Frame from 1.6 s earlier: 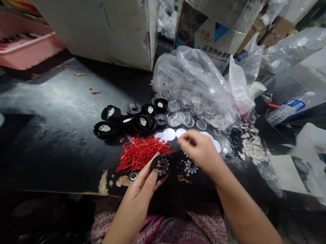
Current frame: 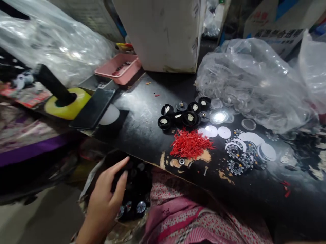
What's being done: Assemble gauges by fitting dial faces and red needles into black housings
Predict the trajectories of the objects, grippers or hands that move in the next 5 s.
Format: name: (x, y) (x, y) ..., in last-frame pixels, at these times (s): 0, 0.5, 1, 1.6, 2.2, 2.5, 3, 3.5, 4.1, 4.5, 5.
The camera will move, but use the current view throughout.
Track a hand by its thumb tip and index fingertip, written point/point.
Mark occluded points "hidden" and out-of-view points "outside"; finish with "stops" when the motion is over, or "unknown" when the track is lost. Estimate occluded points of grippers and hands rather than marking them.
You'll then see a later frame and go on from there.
black gauge housing: (164, 123) (163, 127) (200, 170) (206, 168) (217, 170) (198, 160) (212, 163) (204, 177) (187, 158) (189, 161) (199, 155)
black printed dial face: hidden hidden (231, 152) (225, 159) (239, 161) (227, 163) (217, 164) (206, 180) (188, 158) (190, 162) (201, 156)
left hand: (132, 172)/(132, 158) (170, 129)/(162, 124) (189, 160)/(201, 159) (193, 159)/(206, 159) (210, 159)/(221, 160) (192, 152)/(204, 151) (209, 166)/(209, 154) (206, 179)/(204, 168) (186, 158)/(185, 150) (188, 160)/(188, 151) (197, 158)/(196, 147)

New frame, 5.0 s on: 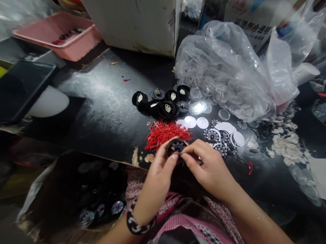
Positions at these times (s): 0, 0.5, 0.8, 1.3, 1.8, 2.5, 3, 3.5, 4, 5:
black gauge housing: (176, 148) (178, 154) (179, 157) (183, 151) (186, 151) (192, 147) (189, 158) (134, 180) hidden hidden
black gauge housing: (168, 109) (168, 109) (168, 109) (168, 109) (168, 109) (168, 109) (168, 109) (168, 109) (157, 155) (186, 150)
black printed dial face: (177, 148) (180, 157) (182, 156) (185, 154) (188, 152) (192, 147) hidden hidden hidden hidden
red gauge needle: (177, 153) (182, 159) (184, 157) (186, 154) (187, 152) (192, 147) hidden hidden hidden hidden
clear round gauge cover: (224, 115) (224, 115) (224, 115) (224, 115) (225, 113) (196, 142) hidden hidden hidden hidden
left hand: (173, 151)/(172, 139) (181, 159)/(181, 150) (182, 163)/(181, 152) (182, 158)/(181, 146) (183, 158)/(181, 142) (183, 144)/(193, 142) (196, 162)/(195, 147) (138, 183)/(138, 169) unknown
right hand: (185, 155)/(184, 159) (187, 159)/(189, 167) (187, 163)/(192, 174) (188, 154)/(187, 157) (221, 120)/(223, 116) (207, 140)/(198, 129) (193, 140)/(195, 153) (173, 122)/(173, 112) (163, 160)/(156, 132) (196, 143)/(195, 143)

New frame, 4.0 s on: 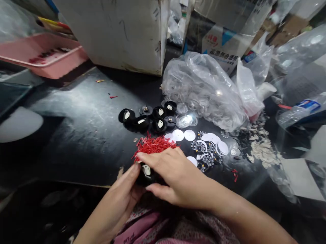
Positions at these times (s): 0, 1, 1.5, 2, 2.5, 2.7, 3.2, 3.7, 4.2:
black gauge housing: (147, 173) (176, 164) (175, 169) (145, 182) (136, 174) (147, 164) (142, 174) (153, 169) (165, 167)
black printed dial face: hidden (178, 164) (175, 172) (145, 183) (135, 176) (146, 166) (143, 176) (153, 170) (166, 169)
red gauge needle: hidden hidden hidden hidden hidden (234, 171) (242, 174) stops
right hand: (152, 179)/(145, 150) (185, 157)/(184, 157) (181, 165)/(187, 165) (168, 166)/(170, 169) (191, 165)/(194, 170) (232, 171)/(236, 176) (172, 164)/(174, 166) (169, 170)/(172, 172) (171, 173)/(172, 179)

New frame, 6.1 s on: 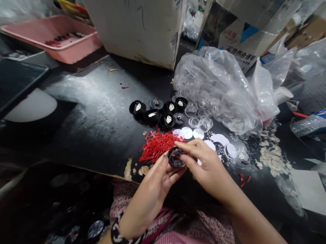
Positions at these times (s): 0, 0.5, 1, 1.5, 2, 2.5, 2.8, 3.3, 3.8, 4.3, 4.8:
black gauge housing: (177, 158) (180, 171) (186, 179) hidden hidden hidden hidden hidden hidden hidden hidden
black gauge housing: (138, 108) (138, 108) (138, 108) (138, 108) (125, 113) (166, 172) (172, 166) (182, 165) (183, 179) (160, 168) (164, 158)
black printed dial face: hidden hidden hidden hidden (197, 163) (200, 162) (188, 170) (188, 168) (184, 181) (162, 169) (165, 158)
clear round gauge cover: (178, 156) (180, 171) hidden hidden hidden hidden hidden hidden hidden hidden hidden
left hand: (169, 155)/(178, 149) (186, 173)/(187, 159) (195, 182)/(198, 170) (96, 185)/(102, 168) (134, 113)/(130, 102) (158, 160)/(170, 155) (161, 160)/(172, 150) (178, 170)/(179, 156) (187, 183)/(187, 169) (162, 168)/(162, 159) (169, 163)/(165, 148)
right hand: (186, 154)/(176, 141) (183, 150)/(186, 166) (183, 163)/(193, 176) (179, 170)/(180, 178) (194, 173)/(191, 173) (202, 161)/(200, 162) (191, 171)/(187, 168) (192, 162)/(192, 163) (192, 179)/(188, 170) (180, 159)/(181, 161) (183, 166)/(184, 170)

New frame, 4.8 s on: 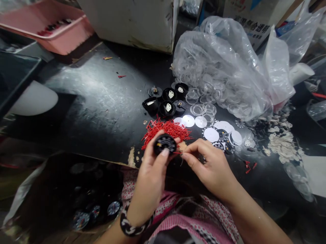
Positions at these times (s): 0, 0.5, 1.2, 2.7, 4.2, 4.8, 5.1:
black gauge housing: (165, 145) (180, 151) (181, 151) (179, 147) hidden hidden hidden
black gauge housing: (150, 105) (150, 105) (150, 105) (150, 105) (137, 115) (176, 161) (180, 155)
black printed dial face: (165, 146) (183, 153) (183, 153) (181, 147) hidden hidden hidden
black printed dial face: hidden hidden hidden hidden hidden (213, 147) (203, 157)
left hand: (169, 150)/(165, 136) (183, 156)/(183, 146) (182, 156)/(183, 142) (176, 146)/(181, 141) (131, 110)/(137, 102) (169, 150)/(181, 150) (169, 148)/(183, 143)
right hand: (184, 153)/(185, 157) (189, 155)/(190, 163) (188, 156)/(187, 157) (190, 158)/(181, 153) (209, 157)/(206, 147) (218, 143)/(215, 148) (207, 154)/(204, 150)

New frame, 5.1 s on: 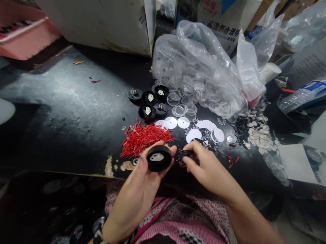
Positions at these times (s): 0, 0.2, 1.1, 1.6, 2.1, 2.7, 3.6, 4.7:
black gauge housing: (159, 159) (165, 166) (168, 165) (136, 164) (138, 156) (159, 154) (163, 155) (156, 154)
black printed dial face: (184, 157) (183, 153) (168, 168) (138, 164) (140, 156) (161, 155) (165, 158) hidden
red gauge needle: hidden hidden hidden hidden (162, 149) (162, 157) (164, 158) hidden
left hand: (145, 153)/(161, 146) (151, 159)/(165, 149) (169, 169)/(170, 157) (134, 164)/(135, 155) (137, 154)/(142, 145) (161, 158)/(161, 150) (161, 161)/(163, 147) (152, 149)/(160, 141)
right hand: (188, 155)/(185, 151) (184, 154)/(185, 148) (178, 164)/(176, 158) (159, 149)/(162, 151) (165, 150)/(165, 154) (167, 157)/(167, 164) (168, 158)/(167, 160) (166, 151)/(154, 139)

